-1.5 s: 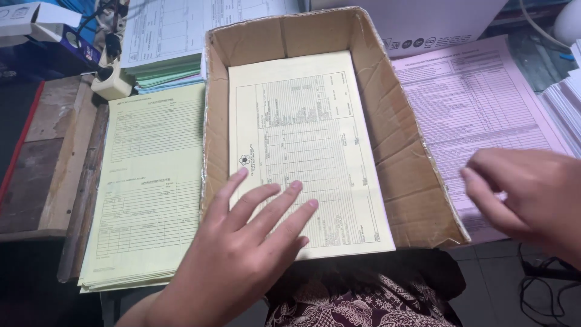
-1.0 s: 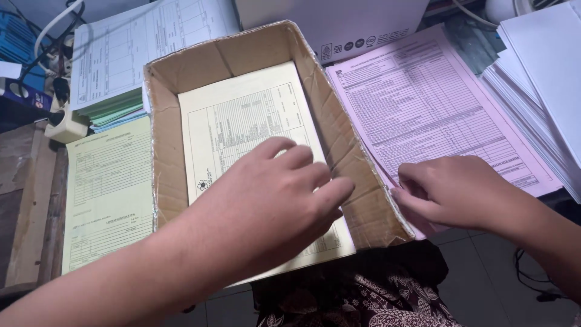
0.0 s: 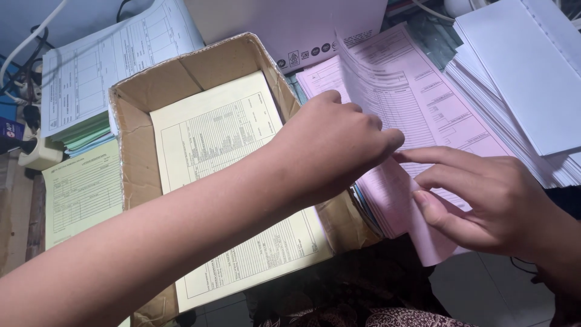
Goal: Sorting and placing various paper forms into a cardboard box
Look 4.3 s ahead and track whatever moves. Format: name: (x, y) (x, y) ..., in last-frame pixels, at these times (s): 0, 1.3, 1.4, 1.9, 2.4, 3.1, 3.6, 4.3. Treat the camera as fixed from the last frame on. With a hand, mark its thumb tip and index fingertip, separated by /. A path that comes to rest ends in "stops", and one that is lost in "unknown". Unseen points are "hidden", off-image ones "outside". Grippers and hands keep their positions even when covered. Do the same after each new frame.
pink checklist form: (390, 154) (217, 180) (215, 183) (222, 183) (222, 177) (222, 176) (223, 194) (223, 194)
yellow form with two tables: (86, 213) (86, 213) (86, 213) (86, 213) (86, 213) (86, 213) (86, 213) (97, 254)
left hand: (361, 145)/(375, 147) (169, 221)/(147, 239) (173, 223)/(138, 244) (185, 234)/(155, 223) (207, 306)/(205, 224) (204, 301)/(196, 236) outside/(66, 304) (105, 319)/(89, 302)
right hand: (422, 194)/(420, 192) (260, 181)/(269, 173) (254, 184)/(267, 179) (274, 188)/(260, 161) (316, 281)/(293, 232) (313, 277)/(287, 217) (190, 234)/(149, 206) (92, 251)/(85, 246)

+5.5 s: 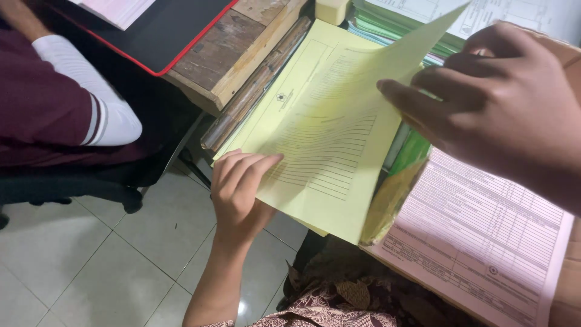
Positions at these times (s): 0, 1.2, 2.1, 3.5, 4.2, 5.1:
yellow form with two tables: (336, 136) (462, 187) (449, 178) (441, 177) (359, 185) (359, 185)
left hand: (276, 197)/(278, 158) (431, 250)/(454, 258) (416, 264)/(424, 252) (423, 264)/(412, 260) (542, 304)/outside outside
right hand: (400, 93)/(378, 88) outside/(544, 295) outside/(522, 288) outside/(526, 320) outside outside

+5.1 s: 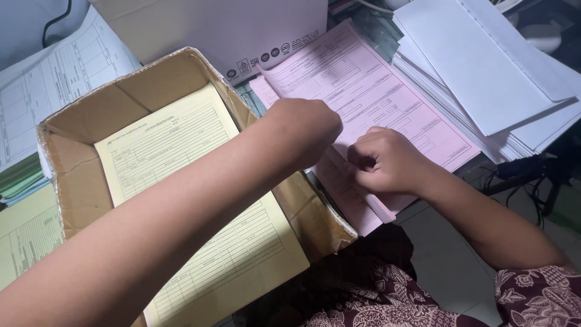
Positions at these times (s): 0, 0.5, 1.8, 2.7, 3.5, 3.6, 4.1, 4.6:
pink form with boxed fields: (368, 114) (368, 109) (358, 132) (200, 212) (196, 204) (187, 212) (182, 204) (179, 206)
left hand: (308, 146)/(315, 147) (329, 124)/(327, 132) (326, 110)/(325, 132) (76, 281)/(65, 284) (131, 250)/(114, 260) (114, 253)/(100, 213) outside/(160, 299) outside/(155, 319)
right hand: (347, 167)/(365, 171) (354, 155)/(368, 161) (366, 138)/(365, 121) (265, 178)/(255, 170) (238, 219)/(223, 188) (242, 233)/(213, 195) (286, 290)/(231, 247) (283, 291)/(226, 245)

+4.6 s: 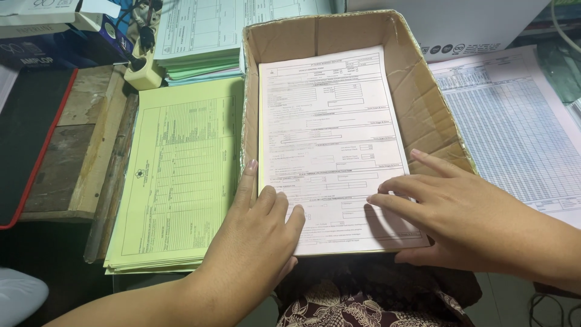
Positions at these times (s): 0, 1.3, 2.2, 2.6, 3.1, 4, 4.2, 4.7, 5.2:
pink form with boxed fields: (331, 145) (333, 143) (330, 147) (308, 178) stops
yellow form with flower logo: (182, 168) (182, 168) (182, 168) (182, 168) (172, 177) (167, 177) (160, 178) (163, 185) (268, 138)
left hand: (291, 257)/(281, 228) (278, 257)/(259, 191) (284, 268)/(259, 189) (215, 252)/(174, 203) (201, 238)/(188, 211) (123, 240)/(131, 207) (125, 249)/(131, 208) (144, 268)/(133, 248) (187, 235)/(192, 231)
right hand: (397, 262)/(368, 197) (428, 244)/(421, 184) (409, 243)/(410, 184) (402, 237)/(390, 182) (225, 200)/(199, 168) (184, 132)/(177, 128) (152, 138)/(182, 138) (140, 135)/(153, 143) (331, 76)/(349, 91)

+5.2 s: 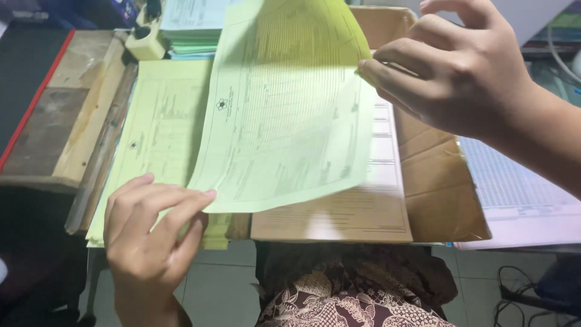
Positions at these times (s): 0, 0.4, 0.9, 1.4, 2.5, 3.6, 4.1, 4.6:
yellow form with flower logo: (286, 114) (347, 128) (342, 140) (334, 135) (338, 134) (334, 135) (335, 135) (349, 119)
open cardboard box: (363, 132) (363, 132) (363, 132) (363, 132) (340, 120) (341, 119) (343, 118) (361, 115)
left hand: (201, 199)/(207, 195) (294, 216)/(306, 219) (295, 217)/(295, 224) (288, 216)/(290, 224) (280, 239)/(241, 179) (301, 216)/(284, 226) (306, 223)/(292, 220) (333, 245)/(332, 210)
right hand: (362, 53)/(378, 70) (430, 102)/(421, 109) (421, 131)/(398, 118) (388, 249)/(399, 212) (403, 249)/(404, 190) (383, 224)/(391, 224) (377, 241)/(393, 212) (503, 166)/(499, 167)

